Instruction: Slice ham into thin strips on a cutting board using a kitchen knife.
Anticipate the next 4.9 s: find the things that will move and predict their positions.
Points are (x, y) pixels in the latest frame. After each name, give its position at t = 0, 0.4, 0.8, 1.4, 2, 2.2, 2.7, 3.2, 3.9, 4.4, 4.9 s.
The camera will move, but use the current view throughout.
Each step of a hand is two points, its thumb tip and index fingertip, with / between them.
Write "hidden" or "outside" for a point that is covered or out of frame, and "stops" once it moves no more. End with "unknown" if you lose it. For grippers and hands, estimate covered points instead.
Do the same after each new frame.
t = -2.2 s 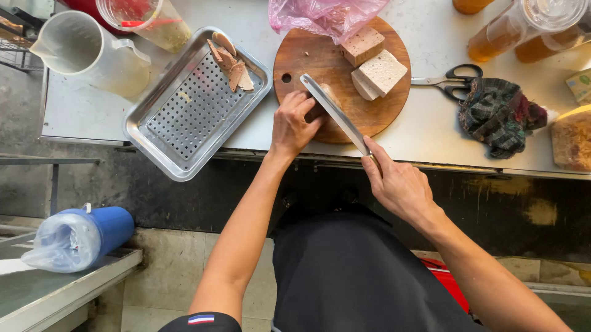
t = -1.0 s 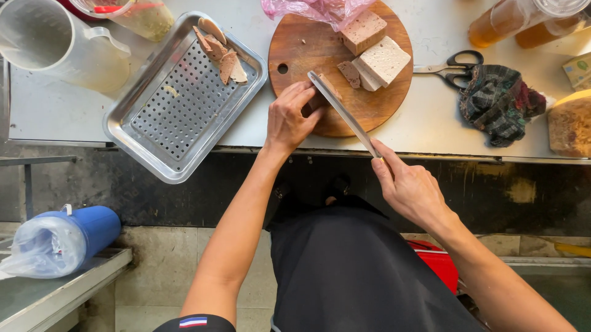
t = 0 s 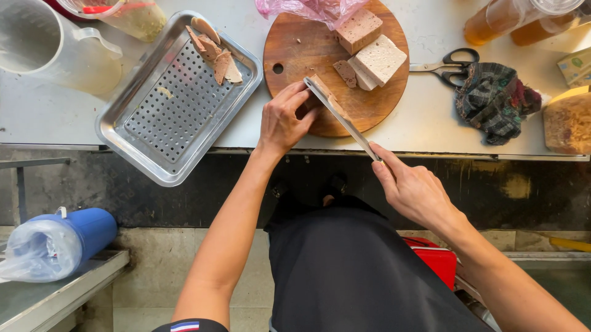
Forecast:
kitchen knife with wooden handle: (355, 134) (350, 127) (337, 109) (343, 120) (349, 132) (332, 108) (340, 122) (347, 135) (347, 137) (340, 131) (324, 105)
right hand: (377, 167)/(374, 145) (374, 161)/(369, 138) (359, 139)/(356, 119) (365, 151)/(362, 131) (372, 165)/(367, 142) (352, 137)/(348, 118) (360, 150)/(356, 131) (372, 169)/(367, 147) (371, 170)/(365, 150) (366, 165)/(361, 143) (347, 129)/(341, 115)

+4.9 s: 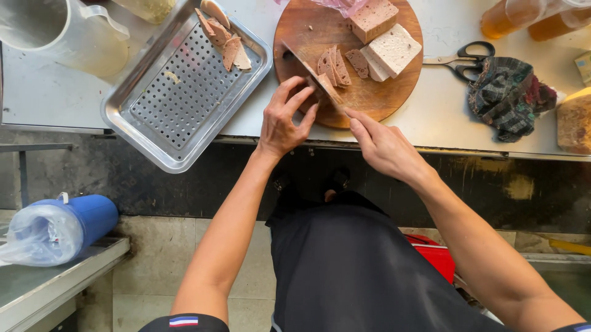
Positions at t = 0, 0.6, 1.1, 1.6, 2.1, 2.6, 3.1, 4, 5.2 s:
kitchen knife with wooden handle: (331, 98) (348, 129) (341, 101) (337, 117) (339, 123) (347, 105) (359, 101) (378, 132) (379, 113)
rounded piece of brown ham: (320, 87) (323, 90) (324, 87) (329, 90) (329, 89) (334, 76) (336, 66) (340, 63) (341, 70)
left hand: (315, 107)/(310, 88) (313, 104)/(309, 88) (314, 107)/(310, 88) (312, 104)/(309, 86) (312, 105)/(309, 88) (314, 99)/(308, 82) (335, 74)/(339, 70) (391, 73)/(364, 48) (346, 66)/(330, 31)
right hand: (354, 124)/(348, 109) (369, 162)/(366, 144) (365, 131)/(360, 118) (361, 148)/(354, 132) (360, 153)/(356, 138) (365, 133)/(360, 121) (368, 132)/(371, 104) (403, 177)/(401, 145) (395, 148)/(392, 127)

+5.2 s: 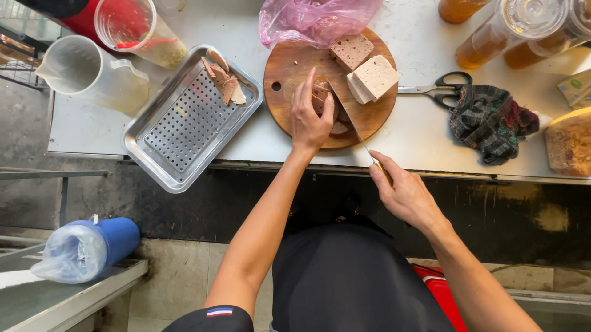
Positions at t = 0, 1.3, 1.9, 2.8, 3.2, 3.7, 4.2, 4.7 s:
kitchen knife with wooden handle: (358, 138) (266, 115) (390, 97) (329, 120) (329, 137) (324, 127) (333, 142) (328, 137)
rounded piece of brown ham: (322, 101) (214, 80) (205, 85) stops
rectangular block of brown ham: (352, 52) (352, 52) (353, 51) (301, 111) stops
left hand: (328, 98)/(313, 70) (211, 71)/(203, 61) (357, 59)/(350, 31) (310, 127)/(298, 98) (306, 127)/(297, 110) stops
right hand: (373, 169)/(373, 151) (281, 125)/(280, 139) (400, 122)/(384, 122) (341, 156)/(343, 129) (342, 166)/(346, 144) (337, 152)/(340, 131) (349, 171)/(351, 150) (343, 166)/(343, 144)

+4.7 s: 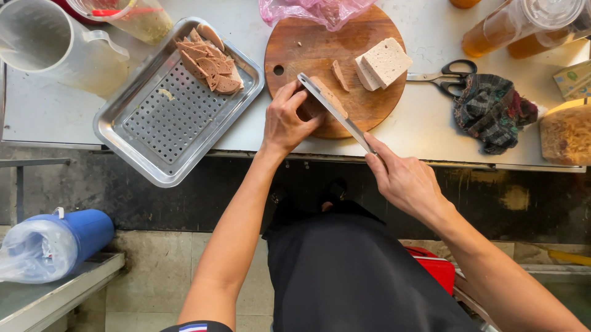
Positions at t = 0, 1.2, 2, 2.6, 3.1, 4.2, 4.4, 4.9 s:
kitchen knife with wooden handle: (351, 127) (334, 109) (340, 116) (338, 117) (328, 107) (346, 136) (339, 127) (342, 134)
right hand: (369, 158)/(366, 134) (354, 135)/(352, 116) (362, 146)/(358, 125) (360, 149)/(356, 126) (350, 134)/(346, 116) (371, 169)/(365, 147) (361, 156)/(355, 135) (366, 165)/(359, 144)

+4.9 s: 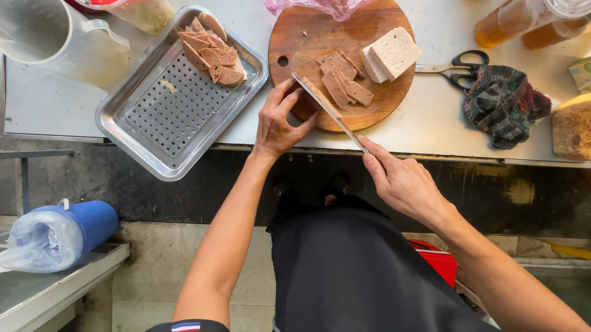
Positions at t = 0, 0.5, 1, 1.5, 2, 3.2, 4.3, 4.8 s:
kitchen knife with wooden handle: (344, 127) (334, 103) (336, 121) (340, 123) (342, 127) (331, 113) (352, 113) (370, 100)
rectangular block of brown ham: (324, 91) (325, 88) (326, 88) (327, 87) (328, 84) (330, 79) (339, 76) (341, 77)
left hand: (316, 115)/(303, 85) (315, 117)/(304, 89) (314, 116)/(301, 90) (313, 113)/(302, 87) (313, 113)/(302, 88) (311, 112)/(301, 87) (314, 105)/(304, 81) (334, 71)/(338, 60)
right hand: (368, 160)/(362, 138) (356, 133)/(351, 116) (357, 151)/(353, 132) (363, 155)/(357, 134) (367, 160)/(360, 140) (353, 141)/(349, 127) (368, 134)/(359, 122) (381, 134)/(386, 108)

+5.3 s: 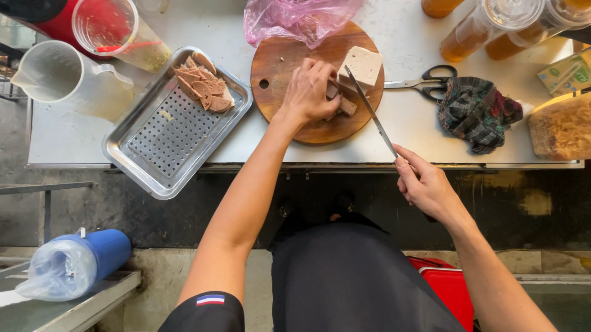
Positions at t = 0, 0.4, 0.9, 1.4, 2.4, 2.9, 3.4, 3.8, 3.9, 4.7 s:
kitchen knife with wooden handle: (385, 136) (382, 143) (367, 141) (363, 141) (320, 150) (262, 114) (364, 98) (409, 107) (404, 108) (377, 105)
rectangular block of brown ham: (332, 97) (313, 103) (308, 104) (308, 104) (273, 99) (193, 84) (203, 102) (203, 102) (203, 102) (198, 96)
stack of pale pork loaf slabs: (361, 68) (361, 68) (361, 68) (361, 68) (361, 68) (361, 68) (361, 68) (360, 65) (360, 67) (344, 78)
left hand: (338, 94)/(331, 75) (316, 96)/(304, 77) (296, 126)/(281, 101) (292, 113)/(277, 103) (295, 99)/(288, 80) (219, 85)/(193, 68) (308, 81)/(290, 67) (378, 74)/(348, 36) (375, 77)/(347, 33) (196, 90)/(180, 76)
right hand: (397, 163)/(392, 146) (399, 168)/(396, 150) (382, 156)/(370, 146) (379, 153)/(364, 151) (337, 153)/(333, 169) (279, 116)/(275, 130) (377, 114)/(360, 112) (420, 126)/(405, 128) (415, 125)/(400, 125) (386, 120)/(374, 122)

